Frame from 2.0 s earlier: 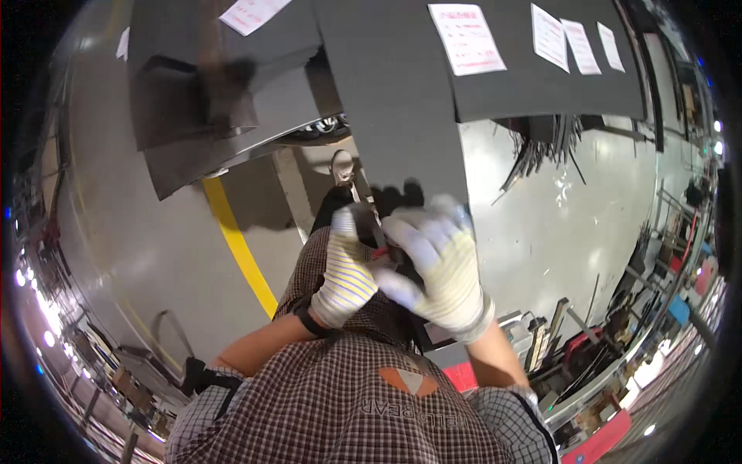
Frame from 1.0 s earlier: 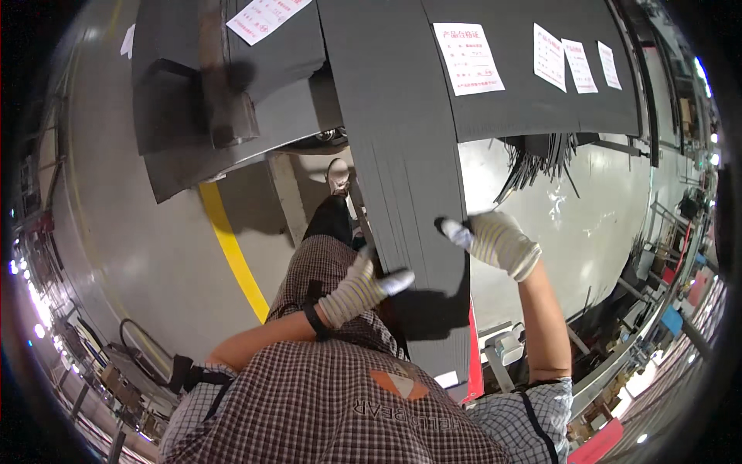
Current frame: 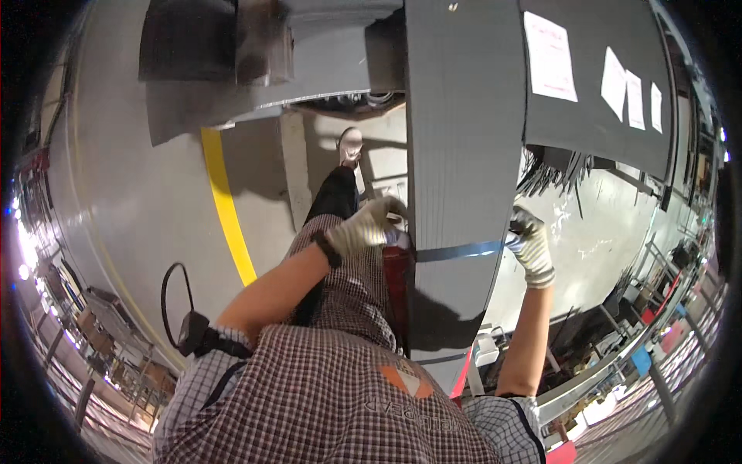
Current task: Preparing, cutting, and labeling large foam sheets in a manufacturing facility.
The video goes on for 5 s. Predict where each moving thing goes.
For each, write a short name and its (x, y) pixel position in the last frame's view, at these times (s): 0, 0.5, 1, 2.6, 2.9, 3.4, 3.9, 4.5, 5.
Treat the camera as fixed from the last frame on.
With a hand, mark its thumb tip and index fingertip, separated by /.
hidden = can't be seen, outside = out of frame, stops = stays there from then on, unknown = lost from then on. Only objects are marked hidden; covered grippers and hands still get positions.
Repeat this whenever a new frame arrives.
roll of black tape: (518, 223) (470, 242) (397, 267) (512, 219) (444, 302) (509, 217) (493, 210) (497, 216) (499, 219)
bundle of dark foam strips: (458, 197) (446, 194) (442, 189) (450, 305) (462, 256) (462, 256) (450, 239) (466, 351) (463, 303)
left hand: (408, 218)/(403, 202) (421, 220)/(417, 194) (403, 260)/(401, 230) (429, 221)/(412, 193) (406, 337)/(396, 316) (391, 236)/(387, 230) (429, 169)/(455, 177) (443, 201)/(459, 171) (486, 208)/(485, 189)
right hand: (497, 237)/(505, 212) (408, 265)/(447, 216) (394, 305)/(407, 270) (474, 236)/(492, 210) (437, 336)/(414, 310) (495, 224)/(501, 208) (401, 271)/(452, 224) (431, 292)/(445, 250) (488, 220)/(491, 218)

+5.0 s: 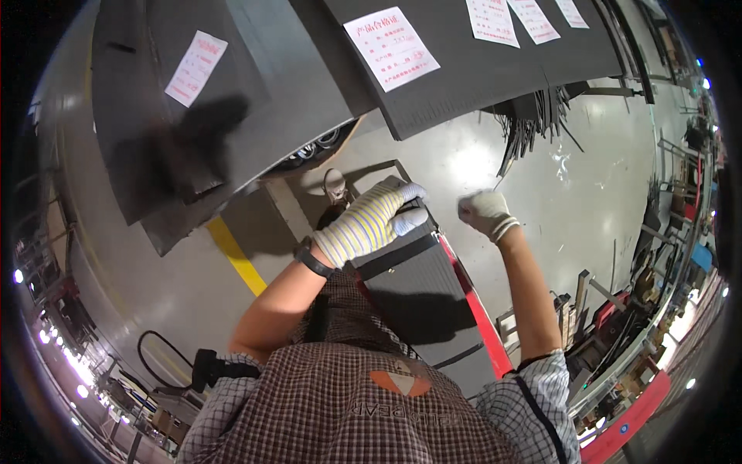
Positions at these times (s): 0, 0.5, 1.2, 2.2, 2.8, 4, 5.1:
roll of black tape: (470, 206) (497, 231) (488, 248) (425, 338) (353, 292) (513, 228) (560, 230)
bundle of dark foam strips: (423, 307) (421, 304) (421, 304) (222, 228) (110, 189) (200, 24) hidden
bundle of dark foam strips with label: (388, 29) (388, 29) (388, 29) (388, 29) (388, 29) (377, 2) (412, 87)
long rusty metal bar: (156, 75) (160, 52) (213, 18) hidden (209, 65) stops
dark foam stack with label: (203, 58) (201, 16) outside (267, 48) stops
left hand: (421, 213)/(420, 194) (171, 41)/(142, 51) (248, 8)/(216, 18) (338, 313)/(357, 296) (240, 240)/(273, 220) (411, 149)/(403, 140) (421, 306)/(409, 302)
right hand: (458, 212)/(462, 208) (485, 227)/(484, 224) (480, 254)/(482, 247) (387, 369)/(411, 330) (315, 323)/(337, 282) (508, 217)/(499, 221) (540, 266)/(535, 218)

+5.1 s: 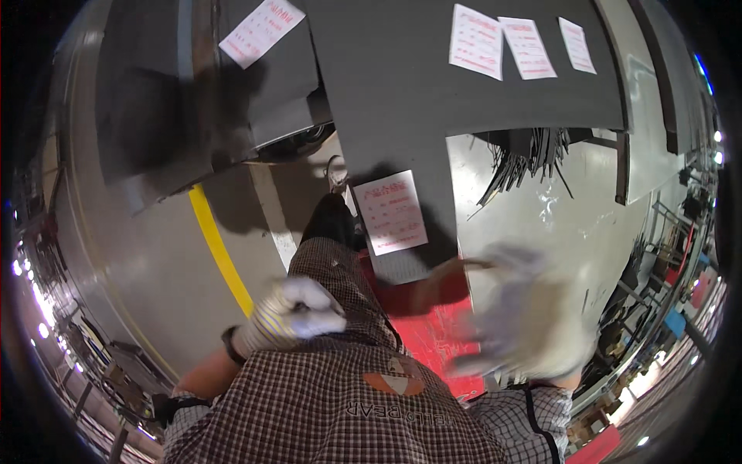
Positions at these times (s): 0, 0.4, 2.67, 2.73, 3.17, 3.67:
roll of black tape: (487, 278) (474, 195) (471, 203) (470, 212) (472, 207) (476, 198)
bundle of dark foam strips with label: (377, 99) (377, 99) (390, 94) (392, 92) (386, 143) (383, 147)
left hand: (339, 316)/(329, 310) (372, 201)/(361, 182) (404, 252)/(394, 210) (402, 244)/(393, 207) (396, 263)/(376, 219) (364, 225)/(341, 198)
right hand: (456, 310)/(461, 260) (458, 212)/(470, 186) (455, 204)/(453, 204) (455, 211)/(455, 209) (437, 220)/(465, 233) (459, 214)/(466, 181)

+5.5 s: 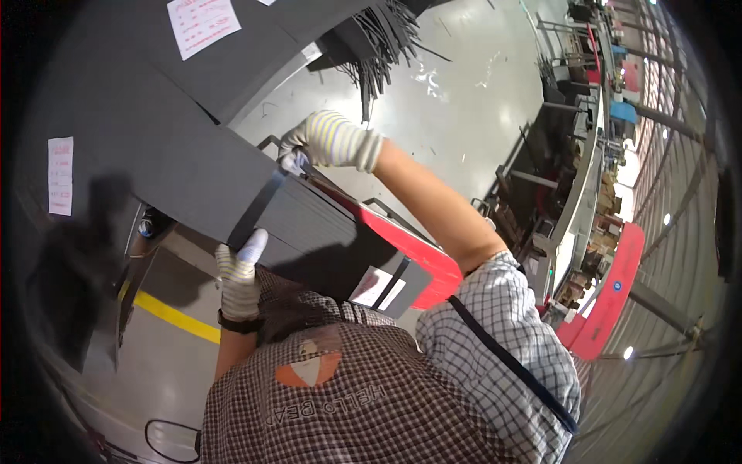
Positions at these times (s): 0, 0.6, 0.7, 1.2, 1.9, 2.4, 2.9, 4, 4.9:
roll of black tape: (297, 157) hidden hidden hidden (313, 142) (301, 145) (306, 199) (282, 247) (270, 255)
bundle of dark foam strips with label: (209, 168) (215, 192) (199, 192) (204, 199) (204, 199) (204, 199) (212, 166) (214, 184) (214, 192)
left hand: (257, 239)/(248, 226) (232, 247)/(214, 220) (235, 235)/(235, 219) (245, 273)/(225, 253) (253, 237)/(249, 239) (214, 223)/(194, 216) (263, 152)/(269, 134) (268, 159)/(268, 153) (268, 174)/(270, 163)
right hand: (304, 156)/(305, 155) (256, 209)/(283, 177) (239, 187)/(283, 163) (275, 188)/(255, 157) (311, 151)/(324, 137) (295, 169)/(298, 152) (315, 237)/(313, 223) (302, 260)/(296, 231) (294, 286)/(298, 273)

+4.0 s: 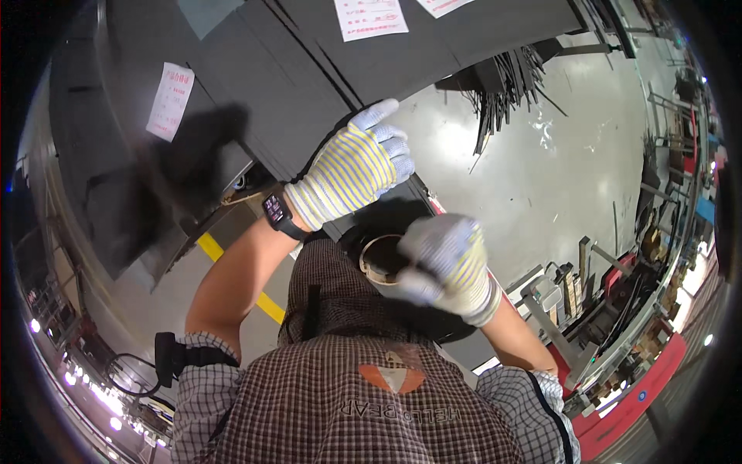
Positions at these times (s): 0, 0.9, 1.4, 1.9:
roll of black tape: (388, 260) (375, 263) (487, 153) (485, 245)
bundle of dark foam strips with label: (342, 174) (339, 182) (348, 194) (365, 206)
left hand: (403, 170)/(403, 164) (398, 185)/(403, 175) (389, 186)/(395, 179) (380, 314)/(367, 288)
right hand: (404, 280)/(408, 251) (387, 301)/(395, 290) (470, 186)/(485, 163) (458, 272)/(467, 247)

